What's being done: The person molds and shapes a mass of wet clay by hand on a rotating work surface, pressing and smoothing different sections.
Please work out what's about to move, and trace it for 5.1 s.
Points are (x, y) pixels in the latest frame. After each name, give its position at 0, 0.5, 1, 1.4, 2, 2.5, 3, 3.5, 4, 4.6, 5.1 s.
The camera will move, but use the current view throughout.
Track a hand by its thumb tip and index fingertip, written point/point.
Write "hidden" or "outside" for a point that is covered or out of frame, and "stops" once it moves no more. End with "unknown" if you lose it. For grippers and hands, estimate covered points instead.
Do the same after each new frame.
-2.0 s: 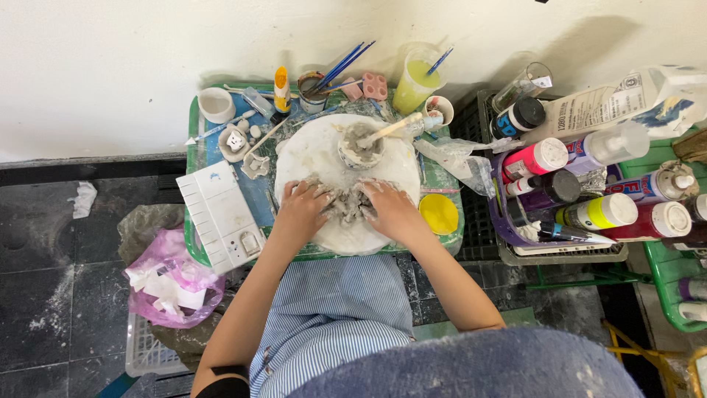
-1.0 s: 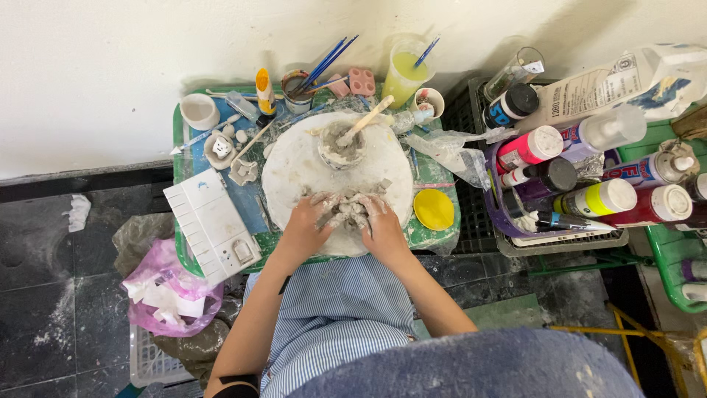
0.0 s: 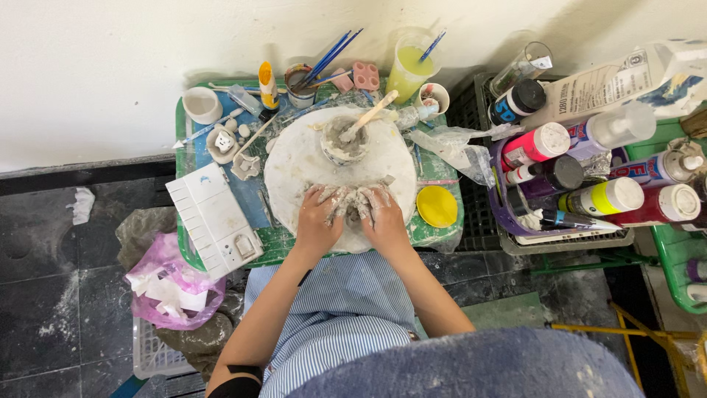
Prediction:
left hand: (339, 211)/(345, 192) (307, 208)/(308, 188) (316, 212)/(310, 187) (343, 218)/(337, 183) (345, 212)/(337, 185) (341, 208)/(337, 185) (335, 220)/(331, 188) (331, 226)/(324, 194) (339, 225)/(327, 202) (353, 223)/(347, 196) (356, 221)/(350, 198)
right hand: (365, 216)/(364, 190) (400, 201)/(403, 175) (389, 201)/(403, 176) (394, 202)/(396, 174) (367, 214)/(357, 179) (366, 210)/(359, 181) (365, 222)/(356, 188) (356, 208)/(358, 182) (382, 215)/(373, 188) (377, 211)/(368, 183) (375, 210)/(366, 187)

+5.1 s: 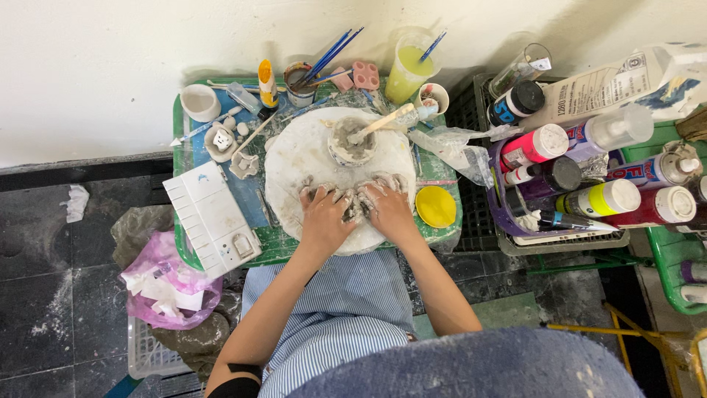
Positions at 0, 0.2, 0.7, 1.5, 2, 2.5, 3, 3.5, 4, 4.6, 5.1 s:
lump of wet gray clay: (355, 203) (355, 203) (354, 199) (343, 195) (348, 201) (344, 205) (343, 200) (340, 196) (344, 204) (348, 207) (360, 191)
left hand: (356, 220)/(350, 197) (355, 220)/(350, 200) (356, 214)/(351, 201) (340, 210)/(333, 187) (341, 218)/(327, 186) (330, 219)/(332, 202) (338, 218)/(335, 195) (331, 211)/(320, 177) (335, 221)/(318, 180) (341, 223)/(333, 192) (334, 210)/(328, 175)
right hand: (375, 209)/(366, 186) (375, 210)/(368, 185) (375, 210)/(372, 184) (347, 216)/(352, 182) (353, 207)/(359, 184) (362, 207)/(356, 186) (357, 202)/(353, 181) (353, 202)/(353, 174) (349, 220)/(367, 178) (372, 206)/(377, 179) (403, 167)/(382, 173)

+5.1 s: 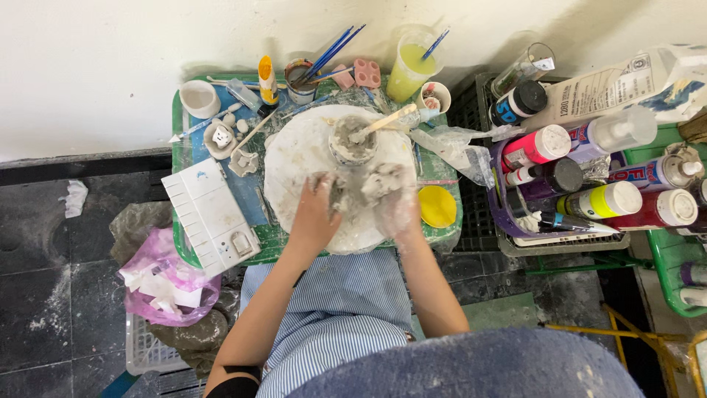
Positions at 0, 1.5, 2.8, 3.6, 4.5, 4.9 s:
lump of wet gray clay: (365, 190) (350, 195) (325, 199) (332, 196) (367, 197) (389, 189)
left hand: (339, 208)/(332, 173) (327, 214)/(327, 177) (302, 197)/(289, 179) (303, 203)/(300, 175) (351, 209)/(347, 182) (327, 213)/(322, 189)
right hand: (408, 166)/(386, 172) (370, 204)/(366, 181) (333, 217)/(326, 187) (354, 223)/(343, 195) (376, 201)/(380, 185) (427, 168)/(382, 169)

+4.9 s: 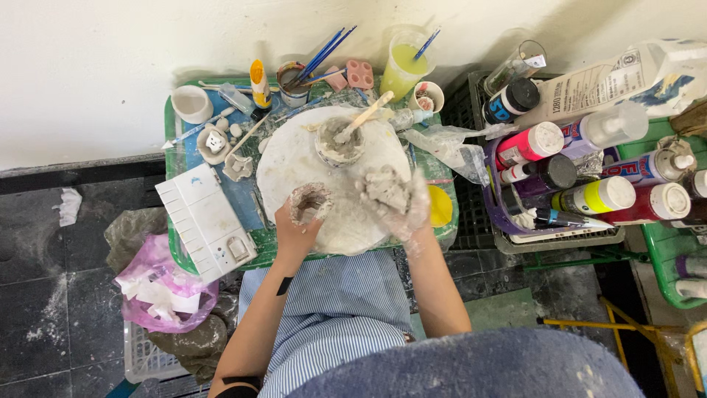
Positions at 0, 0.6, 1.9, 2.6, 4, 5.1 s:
lump of wet gray clay: (382, 189) (348, 206) (360, 197) (358, 210) (354, 200) (362, 189)
left hand: (321, 215)/(315, 191) (330, 225)/(316, 197) (321, 232)/(310, 193) (340, 242)/(334, 204) (324, 229)/(316, 194) (297, 225)/(292, 188)
right hand: (420, 167)/(375, 170) (366, 185)/(349, 179) (385, 177)/(362, 175) (386, 184)/(377, 185) (351, 210)/(360, 181) (360, 200)/(363, 169)

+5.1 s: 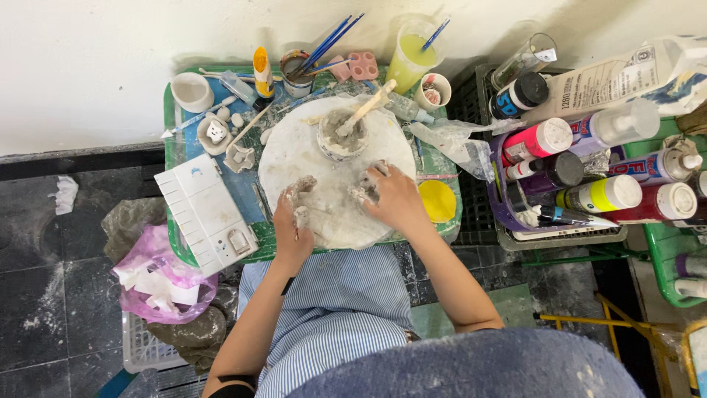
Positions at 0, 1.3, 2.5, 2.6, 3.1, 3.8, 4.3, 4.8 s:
lump of wet gray clay: (367, 189) (404, 188) (373, 195) (373, 193) (375, 199) (352, 204) (353, 207) (346, 206)
left hand: (300, 225)/(296, 187) (326, 224)/(316, 196) (327, 236)/(316, 203) (329, 237)/(316, 204) (325, 231)/(316, 197) (339, 229)/(318, 197) (339, 235)/(330, 200) (335, 233)/(327, 207)
right hand: (365, 200)/(368, 169) (402, 196)/(402, 171) (379, 191)/(373, 186) (382, 188)/(378, 188) (395, 191)/(395, 178) (359, 223)/(370, 187) (370, 224)/(375, 188) (364, 219)/(363, 189)

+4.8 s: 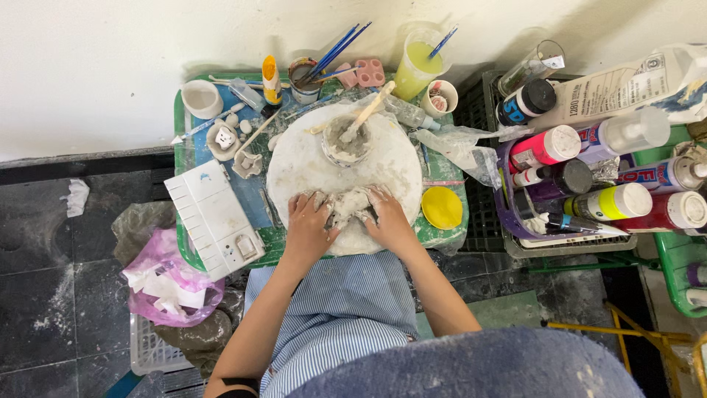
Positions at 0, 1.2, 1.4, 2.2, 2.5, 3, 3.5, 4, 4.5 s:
left hand: (336, 231)/(329, 205) (330, 235)/(328, 201) (334, 232)/(333, 203) (341, 226)/(334, 206) (339, 220)/(332, 196) (316, 235)/(310, 202) (322, 237)/(319, 208) (327, 233)/(323, 210) (326, 226)/(327, 209)

